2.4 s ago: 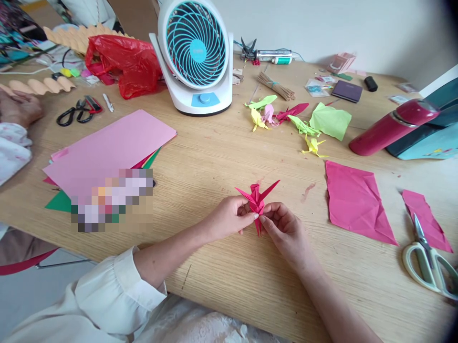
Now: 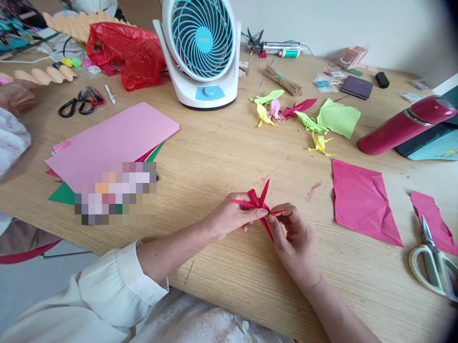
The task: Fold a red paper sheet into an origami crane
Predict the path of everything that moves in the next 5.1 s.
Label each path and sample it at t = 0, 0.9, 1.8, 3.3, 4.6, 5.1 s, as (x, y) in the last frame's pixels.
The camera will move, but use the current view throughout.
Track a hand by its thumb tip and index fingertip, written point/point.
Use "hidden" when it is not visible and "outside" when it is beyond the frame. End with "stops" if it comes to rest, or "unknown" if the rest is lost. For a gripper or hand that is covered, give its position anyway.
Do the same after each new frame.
white-handled scissors: (434, 255) (434, 255) (434, 255) (434, 255) (434, 255) (390, 257)
left hand: (274, 213)/(266, 213) (269, 207)/(263, 212) (271, 209)/(264, 214) (270, 212)/(269, 217) (264, 213)/(260, 214) (269, 210)/(259, 211)
right hand: (269, 216)/(270, 219) (270, 220)/(267, 217) (272, 218)/(269, 219) (272, 211)/(274, 210) (268, 212)/(272, 203) unknown

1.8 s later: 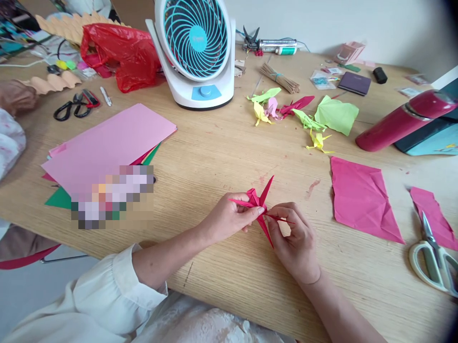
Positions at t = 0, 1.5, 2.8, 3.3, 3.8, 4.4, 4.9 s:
red origami crane: (258, 205) (261, 207) (257, 204) (254, 199) (250, 191) (250, 192) (251, 195)
white-handled scissors: (434, 251) (434, 251) (434, 251) (390, 254) (346, 258) (287, 262) (284, 259)
left hand: (269, 209)/(262, 214) (269, 212)/(268, 216) (262, 213)/(259, 214) (267, 209)/(258, 211) (259, 192)/(257, 205) (258, 193)/(256, 207) (262, 197)/(254, 213)
right hand: (271, 218)/(267, 219) (270, 211)/(272, 210) (266, 212)/(270, 202) unknown

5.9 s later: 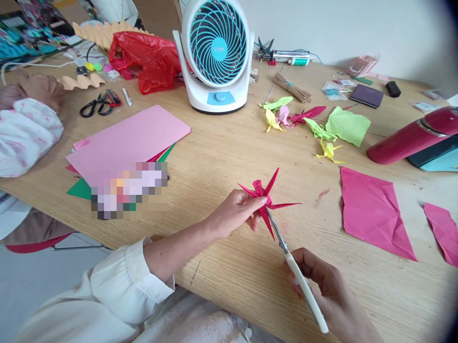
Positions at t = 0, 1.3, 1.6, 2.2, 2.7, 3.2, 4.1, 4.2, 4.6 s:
red origami crane: (262, 197) (268, 206) (270, 208) (269, 211) (269, 210) (270, 211) (276, 215) stops
white-handled scissors: (292, 263) (393, 287) stops
left hand: (274, 200)/(266, 214) (279, 211)/(271, 223) (283, 215)/(272, 226) (281, 221)/(271, 226) (286, 220)/(275, 225) (284, 219)/(272, 221) (285, 223)/(273, 220) (285, 225)/(275, 217) (280, 216)/(272, 216)
right hand: (285, 271)/(292, 283) (333, 254)/(336, 237) (282, 222)/(279, 226) (282, 219)/(284, 212) (273, 224)/(274, 228) (271, 226)/(273, 226) (276, 223)/(277, 228) (277, 222)/(279, 229) (272, 224)/(269, 222)

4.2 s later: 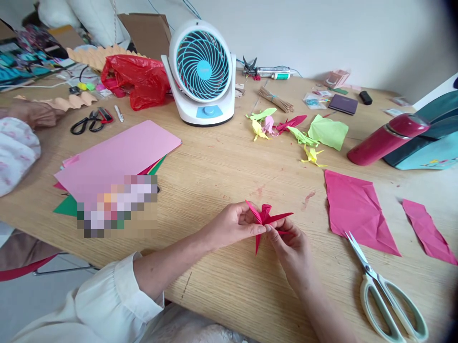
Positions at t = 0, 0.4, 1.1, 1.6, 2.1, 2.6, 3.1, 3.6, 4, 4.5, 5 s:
red origami crane: (263, 220) (263, 221) (270, 224) (277, 223) (277, 224) (275, 222) (273, 222) (273, 221) (273, 221) (275, 219) (276, 219)
left hand: (271, 229)/(263, 222) (267, 220)/(260, 221) (263, 219)/(256, 206) (266, 233)/(274, 233) (265, 231)/(269, 233) (264, 225)/(261, 230) (268, 222)/(257, 225) (268, 224)/(255, 225) (265, 223)/(254, 224) (267, 222)/(256, 220) (272, 223)/(262, 216)
right hand: (264, 227)/(267, 233) (259, 229)/(258, 227) (267, 224)/(268, 233) (278, 218)/(276, 233) (276, 220)/(273, 233) (274, 221)/(269, 228) (273, 221)/(271, 228) (273, 220)/(270, 226) (272, 220)/(269, 225) (266, 223)/(270, 222) (266, 224)/(270, 219)

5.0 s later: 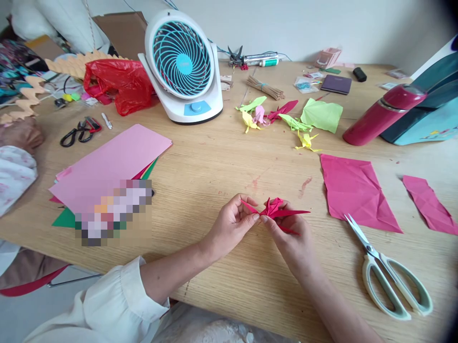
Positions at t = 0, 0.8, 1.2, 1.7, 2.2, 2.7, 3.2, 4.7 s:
red origami crane: (270, 210) (265, 208) (264, 209) (257, 211) (256, 210) (256, 211) (260, 220) (263, 216)
left hand: (265, 214)/(256, 208) (267, 217)/(261, 214) (266, 220)/(261, 219) (266, 222)/(264, 222) (265, 222)/(265, 219) (263, 221)/(264, 219) (267, 238)/(267, 230) (265, 223)/(257, 224)
right hand: (260, 215)/(264, 211) (267, 214)/(268, 211) (265, 216)/(269, 218) (261, 220)/(263, 218) (264, 221)/(266, 214) (260, 222)/(263, 215) (279, 209)/(269, 213) (264, 222)/(264, 220)

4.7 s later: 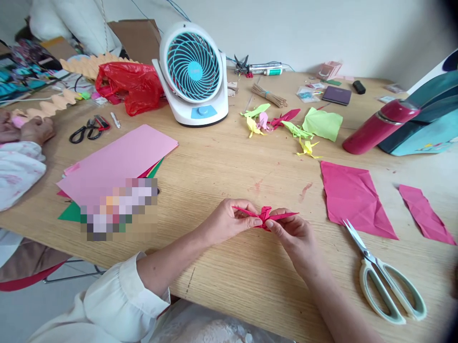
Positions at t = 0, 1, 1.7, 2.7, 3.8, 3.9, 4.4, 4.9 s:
red origami crane: (266, 217) (265, 220) (269, 242) (264, 214) (262, 215) (261, 216) (260, 212) (260, 212)
left hand: (268, 223)/(259, 224) (267, 227)/(267, 218) (266, 249)/(276, 224) (268, 217)/(259, 214) (270, 226)/(267, 220) (272, 230)/(267, 220) (269, 221)/(265, 221) (266, 218)/(265, 218)
right hand: (267, 222)/(267, 221) (271, 221)/(264, 222) (270, 234)/(260, 230) (267, 220)/(268, 221) (267, 218)/(267, 225) (267, 219)/(267, 226) (266, 221)/(267, 229) (264, 222)/(266, 225)

